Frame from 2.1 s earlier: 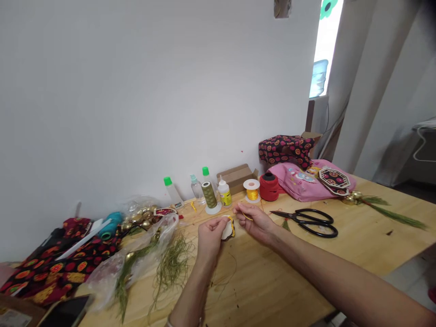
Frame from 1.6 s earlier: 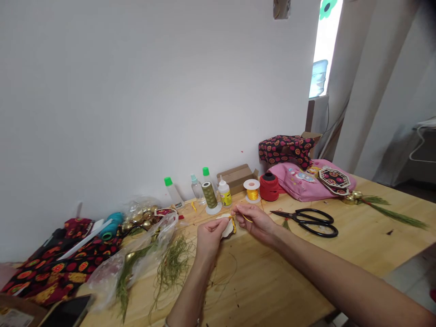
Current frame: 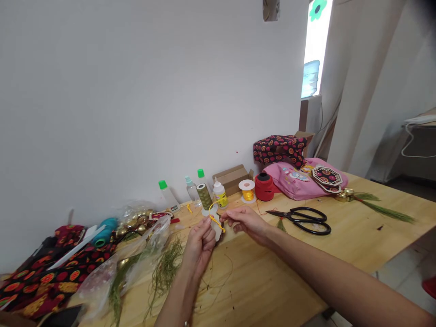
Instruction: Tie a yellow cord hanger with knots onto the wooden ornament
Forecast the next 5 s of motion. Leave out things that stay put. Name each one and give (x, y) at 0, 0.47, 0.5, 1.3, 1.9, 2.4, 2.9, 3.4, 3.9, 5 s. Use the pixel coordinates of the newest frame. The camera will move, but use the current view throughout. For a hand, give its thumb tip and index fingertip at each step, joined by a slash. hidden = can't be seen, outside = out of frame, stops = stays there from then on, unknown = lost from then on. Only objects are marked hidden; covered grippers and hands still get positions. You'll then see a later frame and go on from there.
white scalloped wooden ornament: (217, 229) (220, 233) (220, 233) (225, 233) (224, 236) stops
yellow cord piece: (217, 222) (222, 220) (222, 220) (229, 223) (229, 223) (226, 224) (219, 224) (224, 227) stops
left hand: (211, 220)/(212, 222) (220, 221)/(220, 224) (220, 221)/(220, 225) (230, 226)/(230, 225) (229, 225)/(229, 224) (224, 224)/(226, 224) (220, 222)/(216, 239) (223, 224)/(223, 237) (223, 223)/(225, 233) (223, 224)/(219, 223)
right hand: (229, 212)/(222, 217) (224, 223)/(223, 225) (225, 223)/(223, 225) (225, 215)/(225, 224) (227, 212)/(229, 222) (227, 215)/(220, 214) (223, 231)/(216, 231) (232, 230)/(215, 220) (225, 229)/(222, 215) (230, 224)/(226, 227)

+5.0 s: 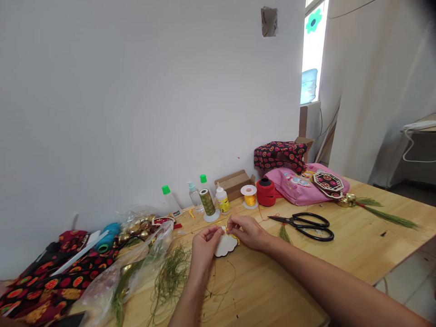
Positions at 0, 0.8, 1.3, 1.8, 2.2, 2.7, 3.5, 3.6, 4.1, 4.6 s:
left hand: (226, 229)/(222, 229) (224, 229)/(221, 230) (226, 229)/(222, 229) (230, 233)/(226, 230) (232, 234)/(230, 232) (232, 233)/(230, 228) (233, 233)/(230, 237) (233, 232)/(230, 236) (230, 229)/(231, 230) (228, 226)/(232, 228)
right hand: (233, 230)/(229, 232) (228, 230)/(222, 227) (227, 231)/(222, 230) (228, 226)/(227, 227) (234, 212)/(232, 217) (236, 208)/(236, 212) (235, 212)/(234, 216) (238, 208)/(237, 211) (240, 205)/(241, 207) (241, 203)/(242, 205)

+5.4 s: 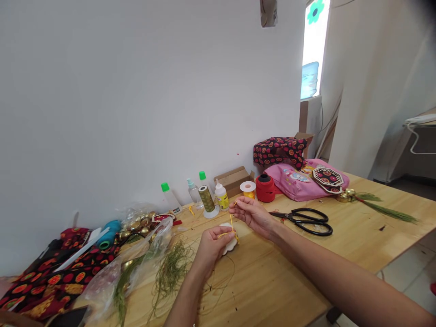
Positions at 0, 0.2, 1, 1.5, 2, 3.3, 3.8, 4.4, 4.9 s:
white scalloped wooden ornament: (230, 239) (229, 240) (225, 244) (224, 243) (222, 244) (216, 245) (218, 238) (217, 242) (218, 243)
yellow cord piece: (232, 227) (230, 226) (228, 229) (225, 225) (223, 228) (218, 228) (223, 224) (222, 225) (226, 228)
left hand: (234, 232)/(234, 229) (234, 230)/(233, 229) (227, 226)/(228, 229) (226, 224)/(228, 228) (225, 226)/(225, 228) (214, 222)/(214, 225) (223, 223)/(224, 225) (221, 222)/(224, 228) (225, 229)/(230, 232)
right hand: (239, 201)/(237, 203) (237, 203)/(235, 198) (225, 235)/(219, 219) (225, 231)/(224, 226) (225, 229)/(228, 227) (218, 236)/(216, 234) (220, 234)/(218, 223) (221, 231)/(218, 232) (223, 221)/(225, 228)

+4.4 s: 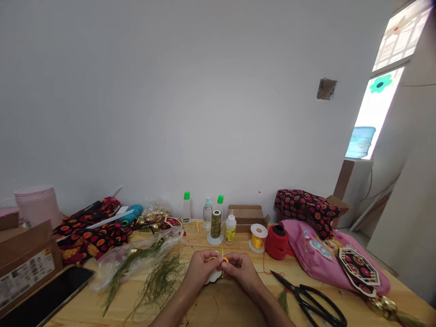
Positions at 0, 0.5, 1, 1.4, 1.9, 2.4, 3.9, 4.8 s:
yellow cord piece: (224, 259) (227, 264) (230, 261) (227, 267) (230, 261) (231, 261) (227, 267) (226, 266)
left hand: (224, 256)/(224, 262) (226, 264)/(229, 271) (229, 264)/(232, 270) (227, 262)/(223, 267) (217, 249)/(220, 257) (225, 262)/(230, 257) (225, 265)/(226, 268) (228, 267)/(228, 269)
right hand: (222, 265)/(218, 264) (227, 255)/(226, 263) (228, 254)/(226, 261) (230, 255)/(228, 255) (235, 251)/(233, 257) (233, 252)/(231, 259) (233, 251)/(229, 252) (233, 253)/(229, 256)

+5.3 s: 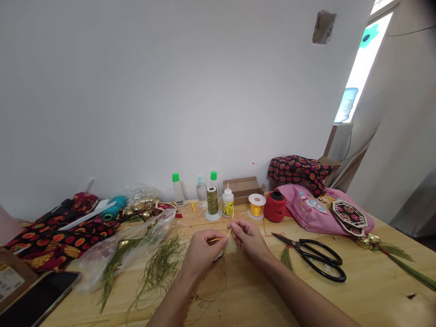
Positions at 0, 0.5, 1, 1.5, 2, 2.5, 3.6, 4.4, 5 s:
white scalloped wooden ornament: (219, 254) (218, 247) (211, 253) (211, 254) (212, 250) (214, 249) (213, 244) (217, 247) (221, 245)
yellow cord piece: (228, 234) (218, 232) (222, 240) (219, 249) (221, 234) (222, 235) (223, 238) (224, 234) (227, 235)
left hand: (228, 239)/(229, 241) (222, 232)/(224, 229) (223, 229)/(226, 239) (226, 233)/(226, 243) (221, 231)/(225, 238) (223, 230)/(223, 239) (226, 236)/(225, 249) (225, 233)/(220, 218) (228, 235)/(223, 214)
right hand: (232, 223)/(230, 229) (226, 235)/(221, 233) (226, 241)/(216, 239) (223, 244)/(214, 247) (223, 244)/(222, 244) (223, 243)/(222, 245) (228, 235)/(226, 241) (228, 231)/(228, 238) (230, 230)/(232, 236)

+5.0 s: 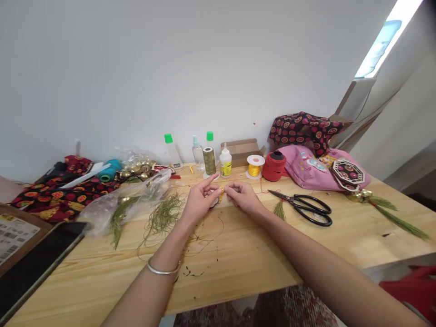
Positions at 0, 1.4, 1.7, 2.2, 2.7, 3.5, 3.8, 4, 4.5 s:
left hand: (223, 190)/(218, 173) (223, 189)/(219, 177) (221, 188)/(216, 175) (221, 188)/(218, 180) (218, 185)/(215, 180) (219, 187)/(217, 180) (217, 189)/(216, 180) (215, 190)/(218, 183) (220, 189)/(223, 190)
right hand: (224, 187)/(227, 192) (222, 187)/(223, 189) stops

